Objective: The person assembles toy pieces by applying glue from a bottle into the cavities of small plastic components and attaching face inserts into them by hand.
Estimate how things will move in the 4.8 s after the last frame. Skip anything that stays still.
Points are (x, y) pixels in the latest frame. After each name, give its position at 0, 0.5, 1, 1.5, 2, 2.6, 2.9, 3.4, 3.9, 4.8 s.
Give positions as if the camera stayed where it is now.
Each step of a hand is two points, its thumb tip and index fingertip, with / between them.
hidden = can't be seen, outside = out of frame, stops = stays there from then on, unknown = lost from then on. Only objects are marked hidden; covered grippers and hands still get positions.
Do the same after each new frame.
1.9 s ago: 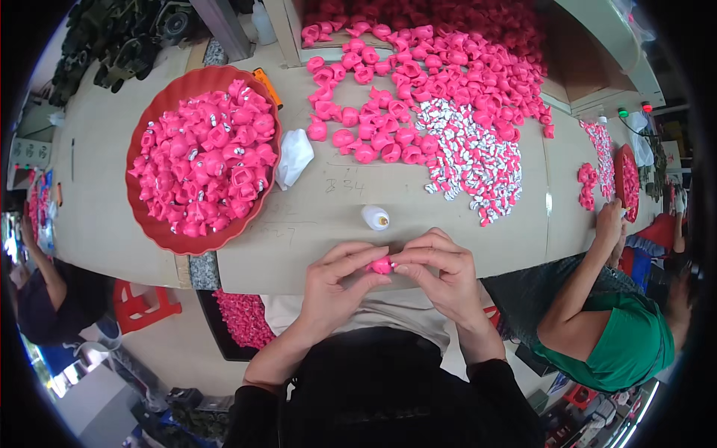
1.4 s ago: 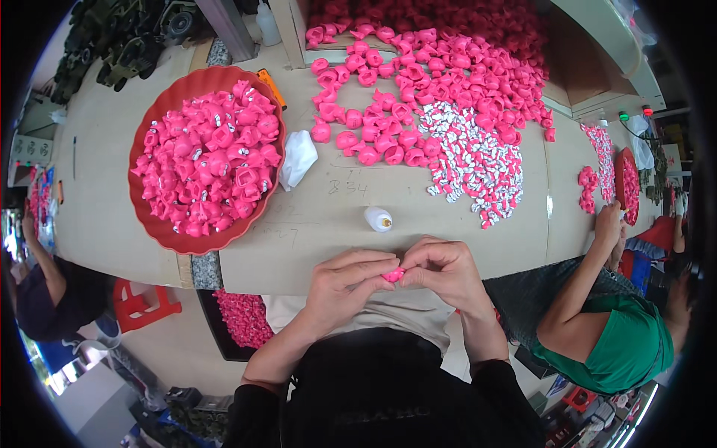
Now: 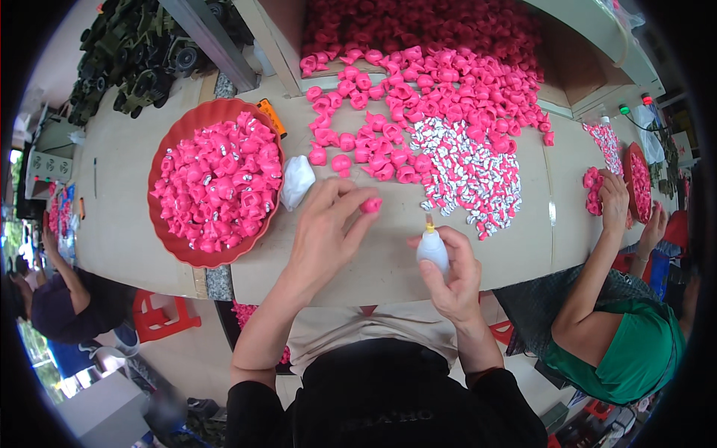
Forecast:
white glue bottle with yellow nozzle: (432, 251) (423, 282) (421, 283) (425, 279) (376, 234) stops
pink plastic toy shell: (371, 205) (365, 259) (367, 260) (365, 260) (355, 270) (372, 280) (377, 279) (382, 278) (383, 271) (383, 271)
small white and pink face insert: hidden hidden hidden hidden hidden (419, 220) (394, 281) (392, 281) (392, 273) (397, 268)
left hand: (364, 214)/(370, 190) (370, 272)/(366, 252) (369, 271)/(366, 254) (369, 271)/(364, 255) (362, 283)/(355, 262) (375, 290)/(372, 273) (377, 289)/(375, 270) (381, 286)/(383, 266) (384, 281)/(384, 261) (382, 279)/(381, 259)
right hand: (418, 261)/(427, 235) (409, 294)/(418, 266) (409, 293)/(417, 268) (412, 291)/(419, 265) (381, 249)/(383, 223) (429, 222)/(429, 214) (399, 282)/(395, 276) (400, 281)/(399, 273) (399, 278)/(398, 272) (401, 271)/(401, 264)

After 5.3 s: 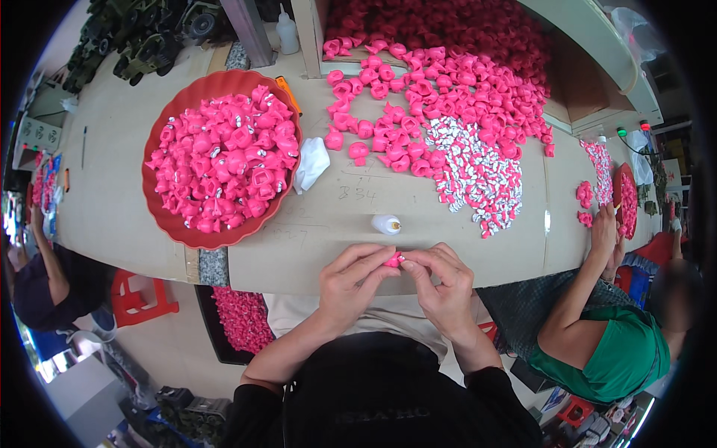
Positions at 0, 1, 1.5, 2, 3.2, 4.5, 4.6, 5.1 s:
pink plastic toy shell: (393, 260) (391, 259) (391, 260) (391, 271) (378, 266) (391, 275) stops
left hand: (391, 270)/(392, 248) (388, 268)/(391, 246) (387, 267)/(389, 246) (382, 273)/(394, 258) (378, 272)/(387, 257) (382, 277)/(387, 272) stops
right hand: (407, 262)/(407, 255) (408, 259)/(407, 255) (408, 261)/(407, 255) (399, 271)/(397, 267) (415, 244)/(410, 236) (398, 279)/(400, 272) stops

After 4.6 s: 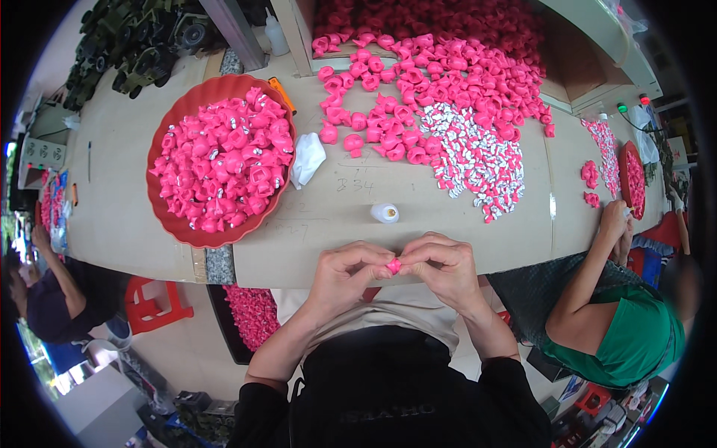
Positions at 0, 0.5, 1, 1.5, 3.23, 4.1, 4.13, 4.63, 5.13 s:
white glue bottle with yellow nozzle: (384, 213) (384, 213) (384, 213) (384, 213) (384, 213) (384, 213) (384, 213) (391, 215) (441, 262)
pink plastic toy shell: (393, 265) (393, 266) (388, 257) (383, 259) (383, 257) (351, 233) (330, 216) hidden hidden
pink plastic toy shell: (353, 142) (353, 142) (353, 142) (353, 142) (353, 142) (353, 142) (353, 142) (363, 192) (372, 240)
small white and pink face insert: hidden hidden (397, 252) hidden hidden (356, 240) (336, 223) hidden hidden
left hand: (384, 268)/(390, 262) (385, 268)/(390, 262) (384, 265)/(383, 248) (384, 264)/(392, 250) (385, 265)/(393, 246) (341, 240)/(353, 222) (316, 227)/(321, 205) (360, 150)/(354, 131) (379, 249)/(375, 227)
right hand: (400, 269)/(401, 262) (404, 266)/(401, 260) (403, 256)/(400, 248) (404, 247)/(401, 240) (411, 229)/(409, 221) (406, 254)/(401, 246) (407, 251)/(403, 243) (389, 228)/(397, 200) (422, 268)/(433, 239)

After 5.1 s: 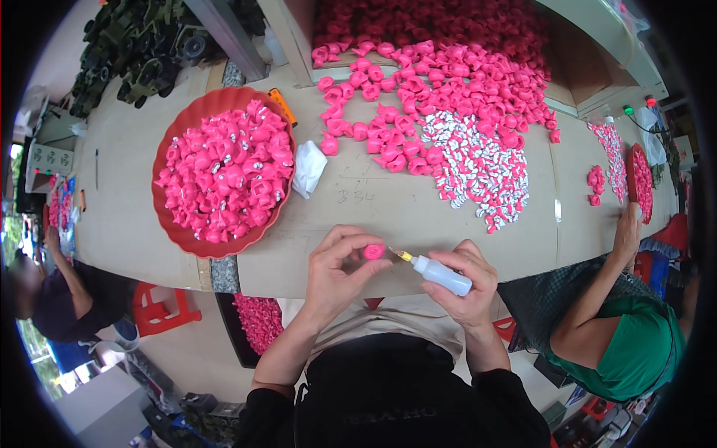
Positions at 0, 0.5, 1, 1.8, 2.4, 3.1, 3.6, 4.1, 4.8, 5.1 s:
white glue bottle with yellow nozzle: (440, 274) (432, 275) (435, 274) (406, 236) (385, 227) stops
pink plastic toy shell: (373, 251) (378, 253) (377, 253) (364, 265) (386, 274) (386, 275) (390, 270) (399, 275) (393, 272) (395, 270)
small white and pink face insert: hidden hidden hidden hidden hidden (426, 238) (402, 270) (405, 272) (398, 269) hidden
left hand: (380, 260)/(376, 239) (384, 267)/(382, 246) (387, 264)/(385, 243) (375, 275)/(370, 251) (388, 287)/(385, 264) (387, 288)/(387, 262) (389, 280)/(387, 260) (388, 278)/(398, 264) stops
right hand: (422, 280)/(433, 251) (415, 285)/(425, 257) (419, 284)/(427, 258) (399, 246)/(404, 217) (453, 207)/(457, 192) (440, 239)/(432, 231) (406, 275)/(405, 265) (407, 274)/(404, 268) (402, 272)/(401, 267) (404, 265)/(402, 262)

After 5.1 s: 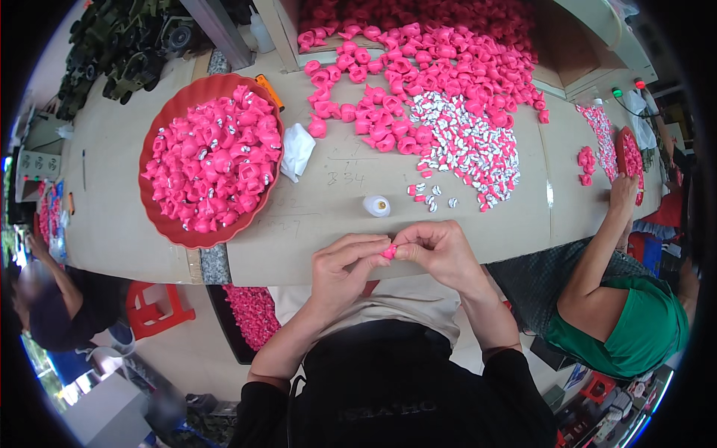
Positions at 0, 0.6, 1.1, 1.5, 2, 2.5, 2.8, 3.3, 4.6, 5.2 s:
white glue bottle with yellow nozzle: (376, 205) (376, 205) (376, 205) (376, 205) (376, 205) (376, 205) (376, 205) (429, 217) (413, 258) (416, 258)
pink plastic toy shell: (389, 252) (383, 254) (368, 262) (370, 259) (369, 254) (300, 230) hidden hidden hidden hidden
pink plastic toy shell: (387, 143) (387, 143) (387, 143) (387, 143) (387, 143) (387, 143) (387, 143) (387, 145) (356, 239) (354, 237)
small white and pink face insert: hidden hidden hidden hidden (369, 262) (301, 227) hidden hidden hidden hidden
left hand: (381, 255)/(386, 244) (382, 263)/(386, 237) (360, 264)/(366, 248) (370, 262)/(373, 250) (366, 263)/(369, 242) (299, 242)/(289, 217) (247, 207)/(220, 179) (373, 153)/(377, 136) (369, 252)/(363, 232) (366, 250)/(360, 230)
right hand: (398, 246)/(396, 244) (403, 238)/(395, 243) (405, 241)/(397, 243) (404, 239)/(398, 238) (403, 240)/(398, 236) (406, 242)/(408, 228) (380, 224)/(387, 195) (415, 230)/(426, 202) (397, 271)/(408, 238) (399, 270)/(411, 241)

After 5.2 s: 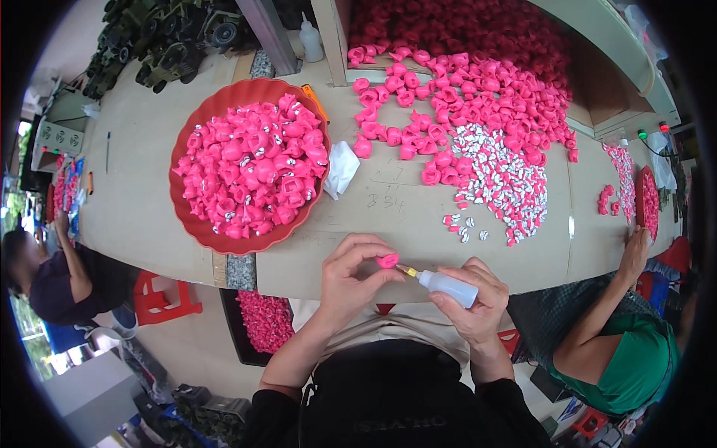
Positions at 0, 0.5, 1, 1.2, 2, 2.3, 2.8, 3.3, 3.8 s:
white glue bottle with yellow nozzle: (447, 287) (449, 282) (428, 248) (407, 236) stops
pink plastic toy shell: (388, 260) (389, 261) (382, 277) (381, 284) (421, 279) (420, 282) (427, 290) (428, 293) (428, 285)
left hand: (395, 272)/(393, 253) (397, 275)/(393, 254) (387, 290)/(385, 269) (384, 299)/(383, 277) (419, 290)/(414, 268) (419, 291)/(417, 271) (420, 290)/(426, 278) (423, 291)/(425, 281) (420, 292)/(420, 259)
right hand: (427, 295)/(442, 269) (430, 291)/(444, 265) (422, 257)/(432, 233) (405, 248)/(414, 229) (438, 283)/(436, 275) (432, 284)/(431, 275) (430, 289)/(430, 281) (430, 293)/(433, 286) (429, 294)/(433, 276)

